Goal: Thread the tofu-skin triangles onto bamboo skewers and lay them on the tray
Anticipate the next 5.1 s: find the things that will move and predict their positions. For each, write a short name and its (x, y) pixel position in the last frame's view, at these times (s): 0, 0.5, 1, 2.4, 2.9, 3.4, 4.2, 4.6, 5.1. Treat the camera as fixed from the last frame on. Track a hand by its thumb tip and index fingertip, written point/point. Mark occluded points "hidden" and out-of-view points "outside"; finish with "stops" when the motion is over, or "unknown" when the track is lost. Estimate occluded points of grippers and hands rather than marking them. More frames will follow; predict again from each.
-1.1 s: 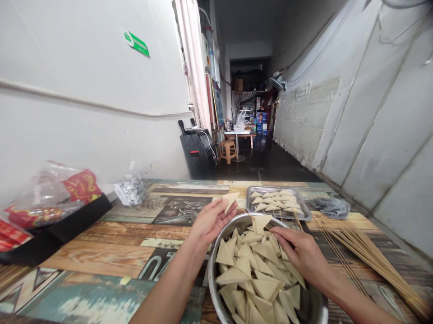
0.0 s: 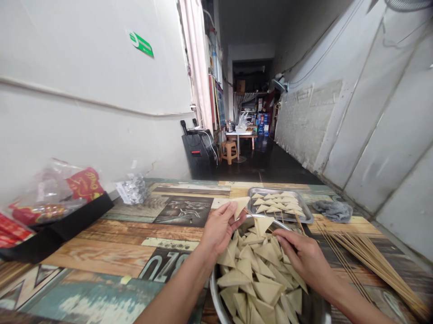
bamboo skewer: (256, 220) (256, 219) (256, 219) (269, 215) (271, 212) (258, 221) stops
tofu-skin triangle: (263, 224) (263, 224) (263, 224) (270, 214) (273, 214) (263, 225) stops
tofu-skin triangle: (239, 205) (243, 207) (248, 211) (256, 202) (258, 200) (247, 212) stops
tofu-skin triangle: hidden hidden hidden (248, 241) (225, 206) (228, 201) (230, 202) (232, 203) (233, 203)
left hand: (237, 205)/(240, 203) (240, 206)/(242, 205) (245, 210)/(248, 210) (251, 232)/(255, 223) (234, 208)/(230, 204) (225, 202)/(224, 200) (227, 202)/(228, 201) (229, 203)/(230, 200) (230, 201)/(233, 200)
right hand: (281, 239)/(272, 235) (281, 239)/(272, 235) (281, 240)/(272, 235) (285, 231)/(277, 228) (288, 231)/(280, 227) (282, 239)/(273, 236) stops

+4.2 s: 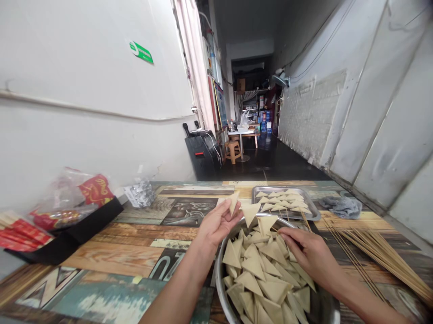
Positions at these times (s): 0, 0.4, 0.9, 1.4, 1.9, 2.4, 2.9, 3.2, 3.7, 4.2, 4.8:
bamboo skewer: (261, 220) (262, 220) (261, 219) (261, 219) (260, 218) (259, 218) (256, 215) (248, 213) (251, 214) (249, 216) (249, 216)
tofu-skin triangle: (267, 223) (267, 224) (267, 223) (267, 224) (265, 221) (265, 222) (260, 217) (252, 216) (255, 217) (254, 221) (254, 221)
tofu-skin triangle: (250, 212) (250, 213) (250, 212) (250, 213) (250, 210) (251, 212) (245, 207) (237, 206) stops
tofu-skin triangle: (233, 202) (235, 203) (236, 203) (239, 205) (237, 201) (236, 202) (232, 198) (224, 196) (227, 194) (227, 197) (226, 199)
left hand: (230, 202)/(231, 201) (232, 203)/(233, 200) (232, 201)/(236, 200) (235, 203)/(238, 200) (245, 209)/(248, 207) (248, 212)/(250, 209) (255, 217)/(257, 215) (248, 212)/(249, 211) (235, 201)/(240, 200) (226, 197)/(231, 196) (236, 202)/(239, 200)
right hand: (286, 237)/(277, 234) (286, 237)/(277, 234) (285, 237)/(276, 234) (285, 237)/(276, 234) (284, 236)/(275, 232) (284, 236)/(275, 232) (277, 231)/(268, 230) (266, 228)/(258, 229) (268, 227)/(262, 229) (267, 230)/(260, 230) (268, 231)/(261, 230)

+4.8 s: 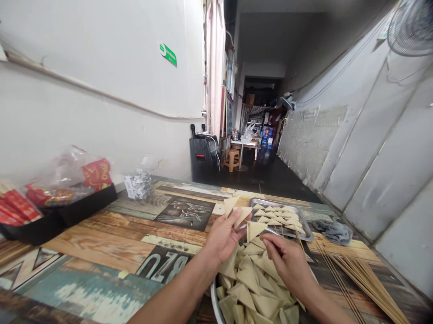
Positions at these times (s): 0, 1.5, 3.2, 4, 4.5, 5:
bamboo skewer: hidden hidden hidden (331, 266) (304, 235) (287, 226)
left hand: (241, 209)/(243, 207) (227, 203)/(233, 200) (253, 254)/(254, 249) (255, 255)/(263, 241) (264, 256)/(267, 260) (247, 215)/(250, 223)
right hand: (267, 242)/(260, 240) (274, 237)/(267, 235) (352, 266)/(359, 266) (342, 272)/(350, 277) (306, 240)/(304, 239) (293, 226)/(287, 227)

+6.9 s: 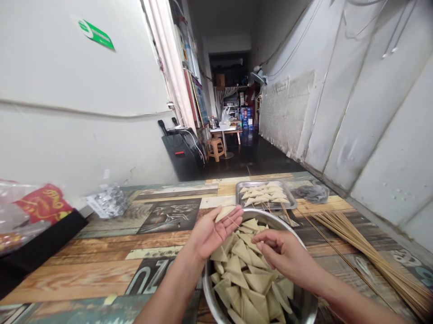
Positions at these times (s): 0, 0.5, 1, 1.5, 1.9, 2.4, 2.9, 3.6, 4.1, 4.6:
bamboo skewer: (254, 238) (252, 237) (251, 237) (251, 238) (251, 237) (251, 234) (250, 233) (250, 234) (248, 229) (248, 228)
tofu-skin triangle: (224, 213) (224, 212) (224, 213) (224, 213) (226, 213) (229, 213) (230, 211) (229, 211) (231, 210) (233, 210)
left hand: (225, 208)/(236, 206) (223, 207)/(233, 205) (224, 207)/(234, 205) (224, 207)/(234, 206) (226, 208)/(236, 207) (227, 208)/(235, 205) (228, 207)/(228, 206) (226, 208)/(226, 208) (226, 207)/(226, 205) (227, 207)/(230, 203)

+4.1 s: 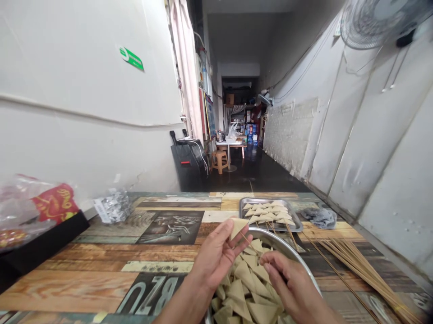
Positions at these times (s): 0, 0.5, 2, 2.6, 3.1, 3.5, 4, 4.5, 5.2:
bamboo skewer: (254, 250) (254, 248) (254, 247) (255, 231) (257, 232) (260, 223) (258, 234) (255, 238) (244, 243)
tofu-skin triangle: (238, 227) (241, 228) (242, 231) (251, 224) (252, 225) (258, 219) (252, 226) (249, 232) (243, 241)
tofu-skin triangle: hidden hidden hidden hidden hidden (243, 236) (219, 220) (222, 214) (212, 209)
left hand: (233, 224)/(233, 222) (235, 224)/(237, 219) (239, 227)/(243, 225) (240, 266)/(242, 240) (234, 277)/(232, 281) (239, 229)/(244, 226) (233, 224)/(228, 214) (222, 215)/(221, 204) (209, 210)/(213, 208)
right hand: (266, 267)/(261, 270) (267, 268)/(263, 271) (265, 264)/(259, 261) (269, 253)/(263, 257) (271, 252)/(263, 256) (275, 248)/(267, 253) (273, 253)/(266, 255) (270, 259)/(264, 262) (265, 267)/(259, 271)

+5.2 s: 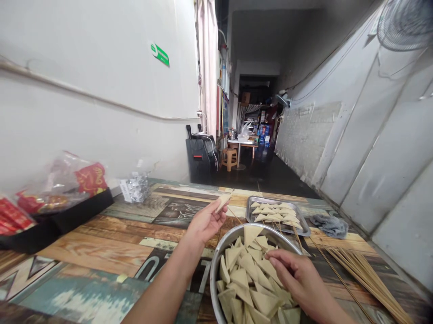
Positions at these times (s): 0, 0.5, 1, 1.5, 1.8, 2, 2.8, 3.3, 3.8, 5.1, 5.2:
bamboo skewer: (252, 236) (252, 235) (253, 235) (253, 235) (251, 236) (252, 236) (252, 235) (253, 236) (270, 226) (270, 218) (269, 219)
tofu-skin triangle: (251, 234) (250, 234) (251, 233) (252, 233) (250, 234) (250, 235) (252, 234) (252, 234) (265, 218) (269, 214) (268, 215)
tofu-skin triangle: (224, 201) (225, 203) (227, 204) (231, 206) (229, 206) (229, 206) (234, 212) (239, 215) (254, 200) (259, 196) (258, 197)
left hand: (221, 202)/(225, 200) (223, 203)/(226, 200) (225, 203)/(228, 202) (230, 206)/(231, 204) (226, 202)/(228, 202) (226, 203)/(229, 203) (233, 207)/(232, 208) (237, 211)/(237, 211) (244, 237)/(245, 232) (251, 231)/(251, 232) (256, 238)/(254, 239)
right hand: (272, 261)/(265, 264) (272, 260)/(264, 261) (272, 258)/(265, 261) (271, 258)/(264, 260) (270, 261)/(263, 266) (270, 262)/(262, 263) (271, 264)/(263, 263) (271, 262)/(263, 262) (281, 247)/(275, 247) stops

